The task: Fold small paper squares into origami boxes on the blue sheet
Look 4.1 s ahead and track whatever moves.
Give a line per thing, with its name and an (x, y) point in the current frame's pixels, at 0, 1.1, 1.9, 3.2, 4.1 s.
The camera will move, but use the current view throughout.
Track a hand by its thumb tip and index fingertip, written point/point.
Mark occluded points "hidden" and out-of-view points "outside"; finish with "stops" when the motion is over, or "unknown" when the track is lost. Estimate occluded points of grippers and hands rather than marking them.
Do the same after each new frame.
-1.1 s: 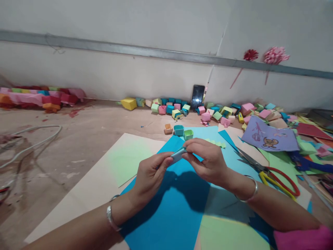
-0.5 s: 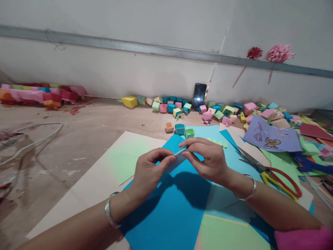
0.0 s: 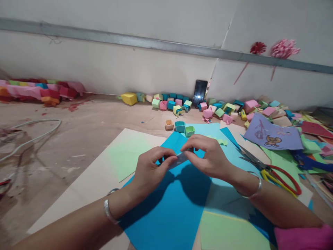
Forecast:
left hand: (175, 157)/(175, 159) (176, 173)/(177, 176) (174, 171)/(179, 173) (172, 178)/(181, 170) (178, 169)/(180, 164)
right hand: (188, 152)/(183, 154) (184, 152)/(182, 152) (196, 165)/(183, 151) (198, 176)/(189, 167) (190, 155)/(185, 154)

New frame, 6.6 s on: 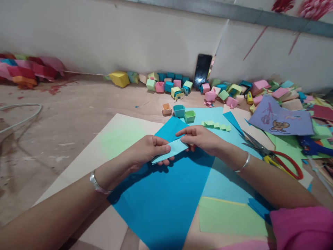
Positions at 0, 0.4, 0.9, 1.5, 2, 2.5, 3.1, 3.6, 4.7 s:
left hand: (177, 148)/(174, 155) (178, 151)/(175, 153) (178, 152)/(175, 156) (167, 153)/(166, 155) (167, 154)/(167, 155) (167, 154)/(167, 156) (167, 156)/(168, 155) (160, 162)/(167, 149) (162, 142)/(166, 130)
right hand: (182, 142)/(176, 139) (183, 142)/(180, 142) (182, 141)/(186, 146) (182, 144)/(184, 144) (178, 148)/(181, 154) (187, 151)/(183, 149) (193, 152)/(191, 152) (191, 152)/(180, 142) (183, 141)/(184, 144)

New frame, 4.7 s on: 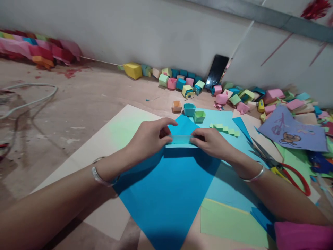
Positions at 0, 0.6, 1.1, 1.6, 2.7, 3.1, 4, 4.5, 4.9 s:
left hand: (171, 138)/(176, 126) (174, 141)/(176, 127) (179, 149)/(180, 137) (180, 149)/(179, 143) (168, 153)/(169, 158) (182, 154)/(178, 149) (169, 144)/(170, 150) (156, 165)/(158, 160) (179, 161)/(176, 154)
right hand: (191, 139)/(191, 143) (192, 134)/(196, 139) (191, 136)/(191, 139) (192, 139)/(186, 133) (183, 141)/(188, 138) (196, 127)/(195, 130) (194, 130)/(192, 134) (198, 130)/(190, 133) (198, 131)/(190, 133)

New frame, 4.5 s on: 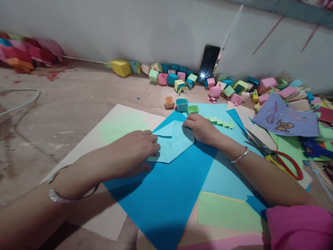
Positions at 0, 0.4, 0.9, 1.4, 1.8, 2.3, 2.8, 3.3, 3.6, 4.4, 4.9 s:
light blue folded origami paper: (171, 142) (174, 137) (174, 133) (175, 135) (177, 135) (177, 134) (175, 135) (174, 136) stops
left hand: (150, 164)/(152, 159) (174, 158)/(170, 151) (161, 146)/(168, 145) (165, 139)/(162, 141) (168, 141)/(163, 137) (172, 141)/(163, 135) (161, 148)/(153, 139) (154, 150)/(143, 144) stops
right hand: (192, 125)/(184, 129) (192, 126)/(184, 129) (184, 140)/(182, 142) (184, 137)/(190, 138) (189, 139)/(195, 137) (184, 140)/(193, 137) (194, 140)/(198, 137) (195, 141)/(201, 136) (205, 137)/(207, 136) (175, 150)/(173, 150) (202, 132)/(197, 135)

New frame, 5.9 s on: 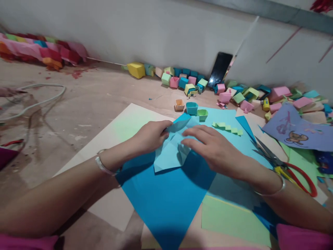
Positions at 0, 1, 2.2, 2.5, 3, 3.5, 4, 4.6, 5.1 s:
light blue folded origami paper: (173, 146) (183, 141) (185, 139) (184, 139) (183, 140) (181, 139) (184, 140) (188, 123) (176, 124)
left hand: (168, 134)/(172, 130) (174, 145)/(168, 149) (169, 150)/(159, 142) (177, 147)/(158, 145) (164, 149)/(150, 145) (160, 148)/(147, 143) (182, 139)/(175, 146) (181, 130)/(174, 114) (186, 137)/(186, 134)
right hand: (197, 146)/(185, 146) (193, 145)/(200, 150) (202, 153)/(219, 154) (202, 153)/(220, 154) (203, 155)/(220, 154) (203, 145)/(210, 140) (195, 150)/(195, 152) (194, 141)/(197, 145) (176, 163)/(177, 154)

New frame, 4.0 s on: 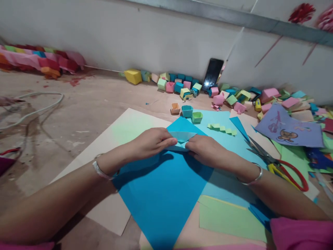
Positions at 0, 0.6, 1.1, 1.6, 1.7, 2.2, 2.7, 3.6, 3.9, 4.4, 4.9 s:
light blue folded origami paper: (181, 142) (184, 125) (172, 127) (177, 135) (178, 136) (178, 145) (180, 149) (178, 159) (184, 148) (184, 151) (184, 148)
left hand: (178, 141)/(172, 148) (176, 133)/(170, 117) (181, 138)/(181, 136) (180, 139)/(184, 135) (180, 139)/(183, 135) (178, 135)/(175, 136) (179, 138)/(179, 140) (180, 144)/(178, 140) (181, 140)/(176, 135) (182, 143)/(181, 138) (182, 146)/(175, 137)
right hand: (191, 152)/(192, 153) (191, 143)/(193, 146) (173, 164)/(174, 155) (186, 135)/(186, 128) (186, 135)/(184, 128) (186, 137)/(185, 135) (185, 138)/(180, 139) (185, 143)/(183, 143) (190, 135)/(187, 132) (187, 137)/(184, 135) (191, 134)/(190, 133)

